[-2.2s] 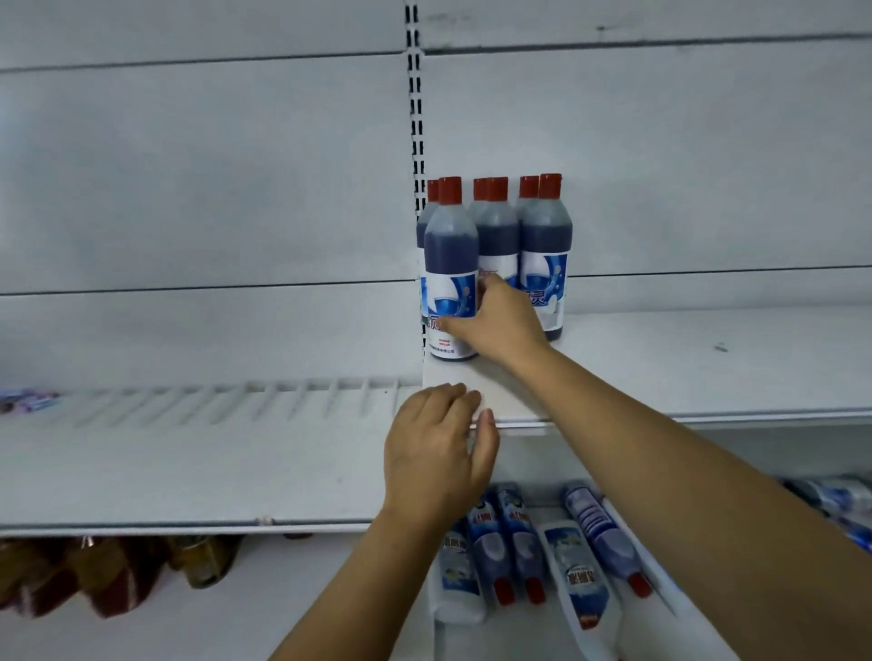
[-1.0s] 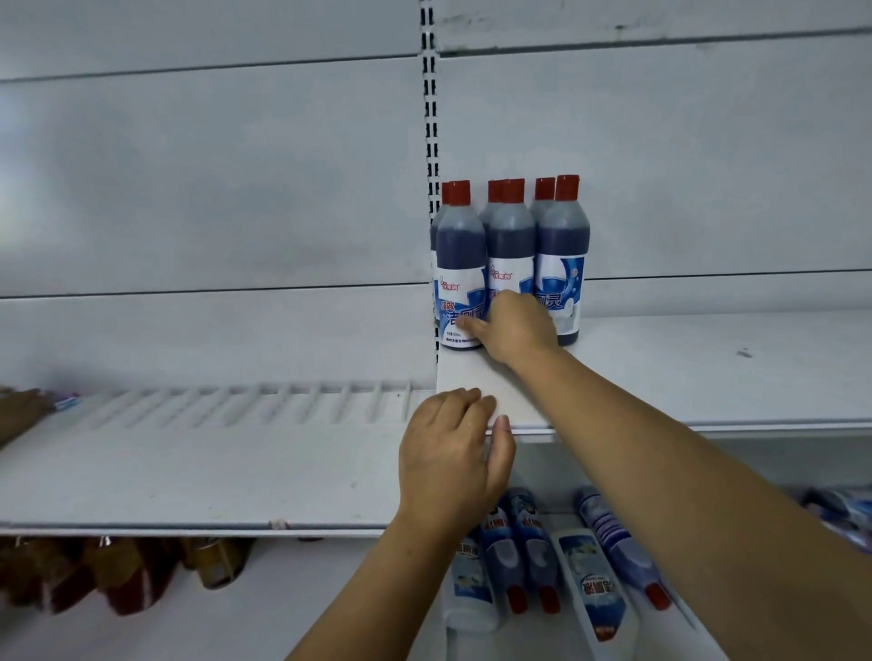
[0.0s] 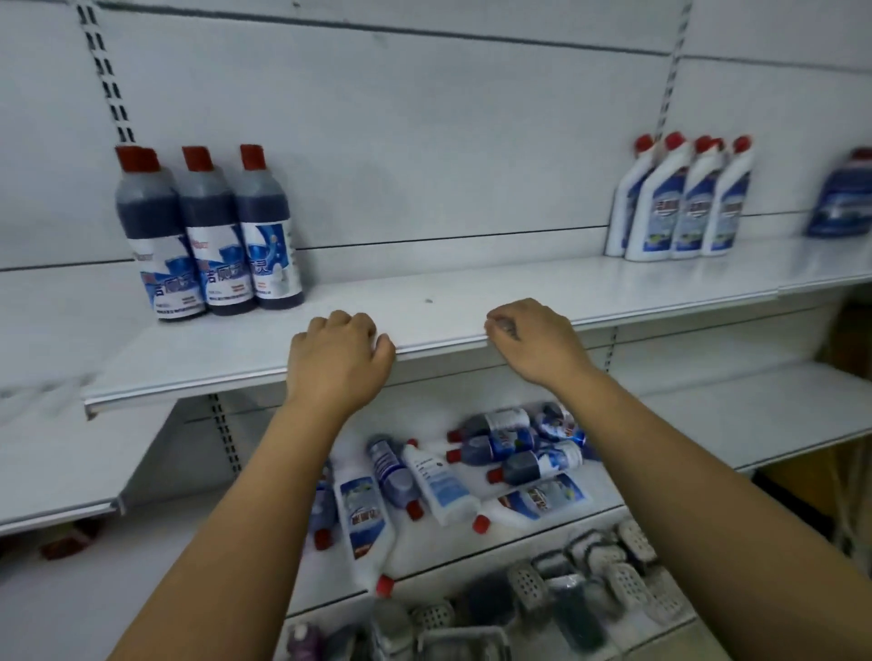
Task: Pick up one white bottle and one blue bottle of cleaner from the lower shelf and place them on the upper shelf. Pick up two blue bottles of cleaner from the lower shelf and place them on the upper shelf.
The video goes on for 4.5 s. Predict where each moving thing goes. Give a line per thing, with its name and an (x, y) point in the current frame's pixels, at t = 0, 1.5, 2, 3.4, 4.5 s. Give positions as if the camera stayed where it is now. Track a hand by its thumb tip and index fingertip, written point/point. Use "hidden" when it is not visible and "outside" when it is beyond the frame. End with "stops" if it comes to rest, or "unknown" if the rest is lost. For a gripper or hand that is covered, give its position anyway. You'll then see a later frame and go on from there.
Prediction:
purple-blue cleaner bottle with cartoon label: (560, 425) (581, 440) (583, 426) (847, 346) (765, 320)
dark blue cleaner bottle with white label: hidden (592, 404) (582, 405) outside outside
left hand: (380, 332)/(365, 332) (592, 453)/(589, 425) (597, 437)/(580, 411) (858, 313)/(824, 334) (813, 281)/(749, 271)
right hand: (490, 321)/(486, 324) (607, 412)/(607, 415) (587, 398)/(584, 408) outside/(856, 329) (845, 261)/(816, 250)

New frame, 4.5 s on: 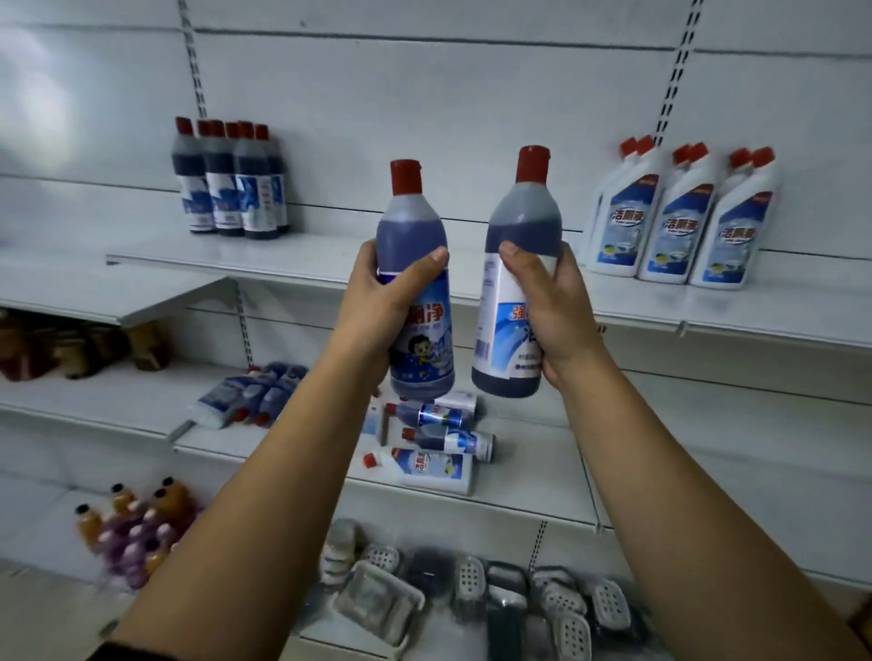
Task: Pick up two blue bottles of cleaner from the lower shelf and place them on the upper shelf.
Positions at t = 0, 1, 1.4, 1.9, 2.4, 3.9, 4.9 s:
purple-blue cleaner bottle with cartoon label: (414, 284) (147, 187) (170, 181) (174, 180) (174, 182) (630, 223) outside
dark blue cleaner bottle with white label: (519, 275) (222, 180) (226, 188) stops
left hand: (442, 254)/(414, 240) (160, 163)/(147, 156) (184, 165)/(176, 154) (184, 169)/(179, 163) (180, 170)/(179, 164) (659, 210)/(633, 205) outside
right hand: (501, 248)/(516, 241) (192, 160)/(228, 153) (212, 203)/(241, 175) (221, 197)/(246, 180) (250, 246)/(271, 242) (674, 301)/(671, 291) outside

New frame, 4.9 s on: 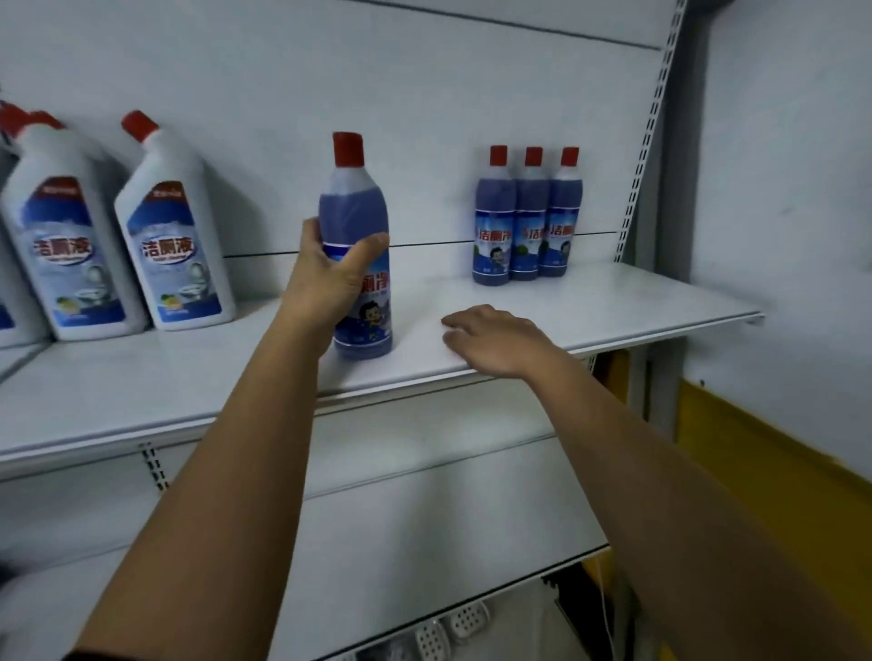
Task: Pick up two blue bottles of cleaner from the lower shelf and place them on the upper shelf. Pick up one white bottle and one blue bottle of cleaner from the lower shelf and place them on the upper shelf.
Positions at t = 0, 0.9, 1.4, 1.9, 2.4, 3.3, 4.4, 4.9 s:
purple-blue cleaner bottle with cartoon label: (356, 249) (562, 225) (589, 219) stops
left hand: (384, 232)/(349, 219) (591, 212)/(553, 187) (614, 211)/(578, 187) (576, 303)/(545, 300) (423, 377)/(390, 357) outside outside outside
right hand: (449, 328)/(442, 313) (611, 288)/(606, 280) (621, 287)/(612, 277) (626, 292)/(615, 291) (502, 351)/(502, 364) outside outside outside

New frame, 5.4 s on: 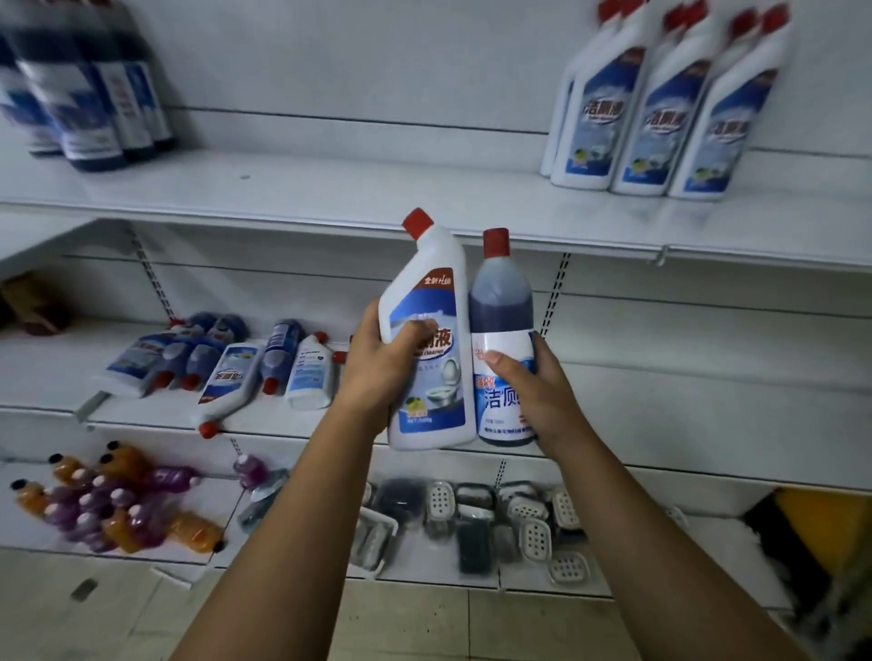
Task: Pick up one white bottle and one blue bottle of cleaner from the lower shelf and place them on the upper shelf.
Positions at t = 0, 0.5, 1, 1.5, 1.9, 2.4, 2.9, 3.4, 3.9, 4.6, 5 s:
white angled-neck cleaner bottle: (428, 338) (506, 240) (593, 108) (704, 98) (820, 109) (867, 104) (862, 99) (832, 102) hidden hidden hidden
dark blue cleaner bottle with white label: (503, 341) (570, 246) (644, 148) (765, 128) (862, 141) outside outside (743, 119) (402, 92) (22, 32) outside
left hand: (429, 321)/(413, 310) (483, 222)/(457, 209) (576, 106)/(552, 105) (699, 91)/(673, 85) (777, 107)/(737, 82) (788, 123)/(748, 90) (757, 147)/(720, 127) (604, 203)/(588, 202) (325, 199)/(320, 205) (32, 176)/(45, 179) outside
right hand: (486, 355)/(496, 335) (548, 267)/(546, 239) (611, 167)/(615, 151) (729, 140)/(745, 124) (830, 145)/(840, 133) (837, 161)/(855, 136) (839, 161)/(867, 133) (700, 134)/(720, 105) (366, 113)/(398, 92) outside/(40, 33) outside

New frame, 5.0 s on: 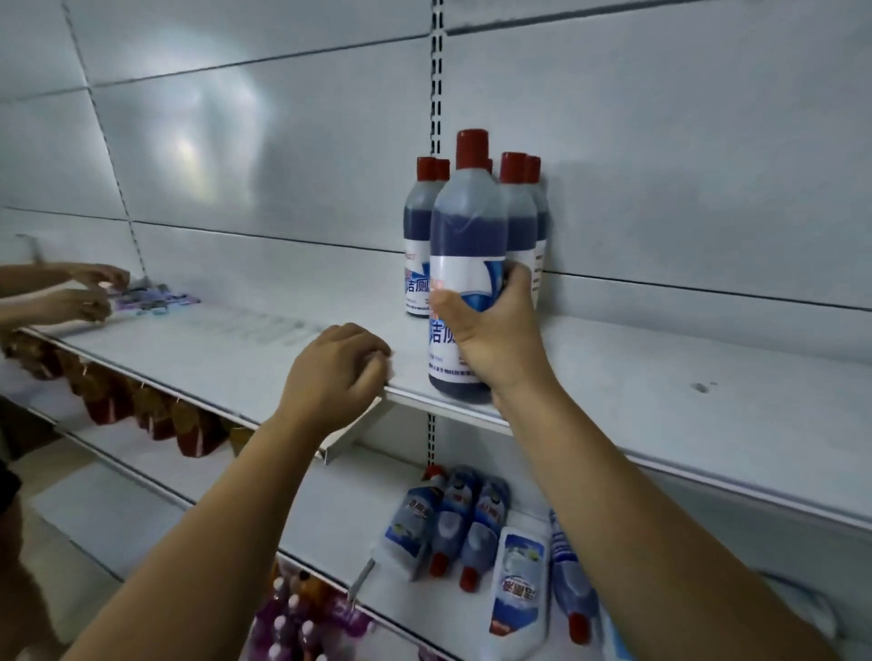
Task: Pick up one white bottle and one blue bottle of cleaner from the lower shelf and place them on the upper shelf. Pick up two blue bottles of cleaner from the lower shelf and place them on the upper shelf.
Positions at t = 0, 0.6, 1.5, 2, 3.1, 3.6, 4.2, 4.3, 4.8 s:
dark blue cleaner bottle with white label: (467, 270) (447, 265) (450, 250) stops
purple-blue cleaner bottle with cartoon label: (734, 620) (734, 620) (734, 620) (734, 620) (734, 620) (727, 625) (721, 630) (722, 636) outside
dark blue cleaner bottle with white label: (748, 586) (748, 586) (748, 586) (748, 586) (748, 586) (732, 580) outside outside outside
left hand: (376, 352)/(387, 355) (371, 360)/(383, 364) (372, 359)/(381, 370) (405, 365)/(402, 362) (743, 653)/(717, 641) (744, 601)/(728, 605) (749, 611)/(718, 605) (745, 610)/(727, 622) outside
right hand: (430, 297)/(478, 264) (411, 341)/(462, 288) (435, 340)/(442, 351) (549, 405)/(551, 406) outside (766, 608)/(775, 588) outside outside outside

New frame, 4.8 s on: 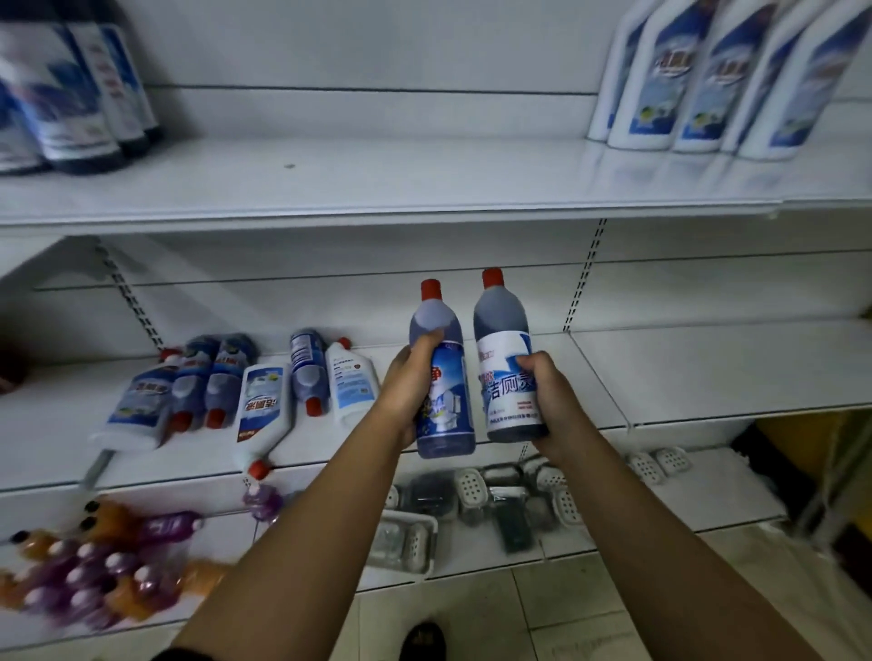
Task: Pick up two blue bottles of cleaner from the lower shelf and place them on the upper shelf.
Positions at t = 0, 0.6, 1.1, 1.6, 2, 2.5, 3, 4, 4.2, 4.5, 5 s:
purple-blue cleaner bottle with cartoon label: (440, 371) (440, 263) (378, 124) (120, 115) outside outside outside outside (193, 45) (460, 54) (709, 66)
dark blue cleaner bottle with white label: (507, 358) (572, 246) (546, 89) (250, 74) outside outside outside outside outside hidden hidden
left hand: (442, 333)/(448, 353) (458, 195)/(463, 235) (388, 13)/(416, 76) (112, 31)/(148, 53) outside outside outside outside (208, 4)/outside (488, 17)/(459, 4) (759, 27)/(716, 21)
right hand: (507, 362)/(493, 369) (539, 270)/(549, 240) (491, 127)/(518, 97) (192, 108)/(243, 70) outside outside outside (207, 180)/(217, 183) (345, 177)/(352, 182) (529, 180)/(525, 178) (714, 180)/(701, 178)

